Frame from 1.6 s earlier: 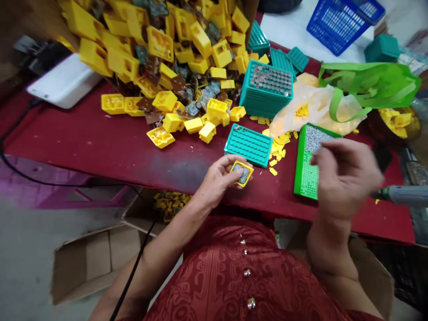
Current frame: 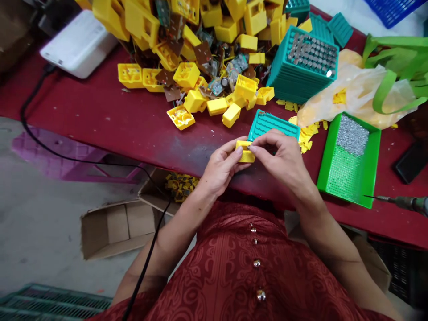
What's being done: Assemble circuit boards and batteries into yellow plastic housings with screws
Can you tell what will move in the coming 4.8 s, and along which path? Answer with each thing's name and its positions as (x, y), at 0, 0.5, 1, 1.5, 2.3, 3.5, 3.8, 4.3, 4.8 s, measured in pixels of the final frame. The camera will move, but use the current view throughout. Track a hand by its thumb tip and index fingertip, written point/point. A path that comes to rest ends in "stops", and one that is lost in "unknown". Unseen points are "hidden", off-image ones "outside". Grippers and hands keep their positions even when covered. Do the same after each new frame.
silver button battery: (247, 147) (243, 147) (238, 147) (242, 146) (241, 146) (243, 149) (244, 150) stops
silver button battery: hidden hidden hidden (256, 136) (244, 147) (245, 149) (246, 150) (247, 151) (248, 153)
silver button battery: hidden hidden hidden (263, 112) (263, 112) (248, 150) (249, 151) (251, 152) (253, 154)
left hand: (248, 147)/(249, 140) (246, 146)/(246, 140) (245, 148)/(243, 139) (248, 149)/(248, 141) (246, 151)/(245, 141) (253, 154)/(248, 141) (251, 156)/(247, 141) (253, 161)/(251, 145) (255, 158)/(255, 148)
right hand: (251, 147)/(250, 149) (273, 125)/(270, 127) (267, 115)/(264, 118) (255, 138)/(256, 140) (260, 133)/(269, 140) (248, 149)/(247, 152) (247, 152)/(248, 155) (250, 155)/(262, 151) (277, 152)/(282, 153)

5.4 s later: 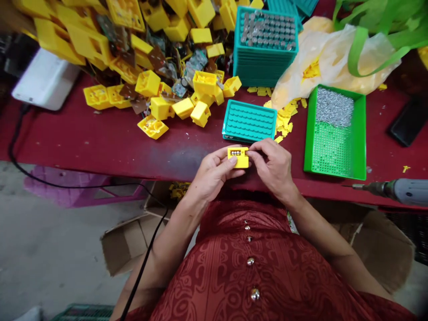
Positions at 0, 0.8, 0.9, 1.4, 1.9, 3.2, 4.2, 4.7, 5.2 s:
gray electric screwdriver: (407, 191) (407, 191) (407, 191) (407, 191) (407, 191) (407, 191) (407, 191) (407, 191) outside
yellow housing with circuit board: (238, 158) (213, 146) (213, 147) (222, 149) (240, 153) (239, 149) (252, 167) (262, 167) (274, 164)
teal battery tray: (249, 122) outside outside hidden hidden hidden (300, 2) hidden hidden
small yellow battery cover: hidden (277, 147) (277, 147) (277, 147) (275, 149) (238, 145) (255, 162) (268, 162) (299, 159)
silver button battery: (233, 152) (207, 143) (208, 143) (217, 145) (235, 148) hidden hidden hidden hidden
silver button battery: (235, 152) (210, 143) (210, 144) (220, 145) (238, 149) hidden hidden hidden hidden
silver button battery: (238, 152) (210, 141) (211, 142) (222, 145) (241, 149) hidden hidden hidden hidden
left hand: (244, 159)/(243, 149) (219, 144)/(214, 135) (219, 145)/(214, 135) (226, 149)/(225, 139) (243, 153)/(241, 143) (242, 149)/(242, 138) (258, 172)/(256, 156) (270, 175)/(265, 158) (284, 164)/(273, 154)
right hand: (251, 149)/(249, 154) (308, 20)/(304, 27) outside (283, 141)/(280, 142) (277, 151)/(267, 147) (244, 148)/(246, 150) (253, 170)/(254, 164) (254, 169)/(261, 164) outside

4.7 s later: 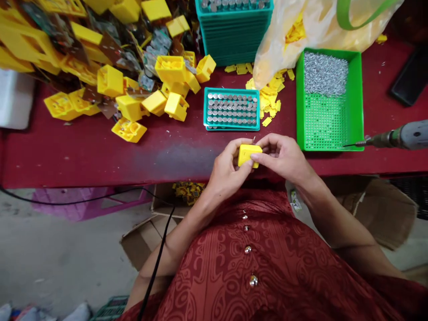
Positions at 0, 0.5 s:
gray electric screwdriver: (411, 136) outside
yellow housing with circuit board: (249, 156) (261, 151)
small yellow battery cover: (248, 152) (281, 143)
left hand: (259, 163)/(252, 146) (271, 149)/(260, 139)
right hand: (241, 160)/(249, 153) outside

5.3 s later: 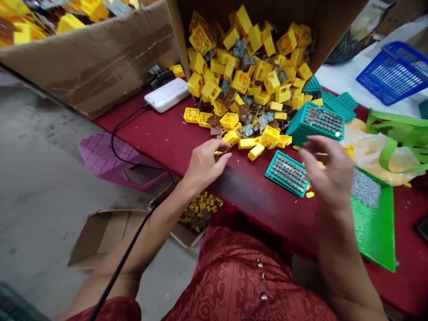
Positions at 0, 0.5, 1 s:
yellow housing with wired circuit board: (271, 136) (272, 136) (282, 186)
left hand: (231, 155)/(234, 150) (242, 144)/(247, 142) (232, 150)/(240, 142)
right hand: (289, 147)/(296, 134) (262, 137)/(262, 131) (269, 183)/(267, 181)

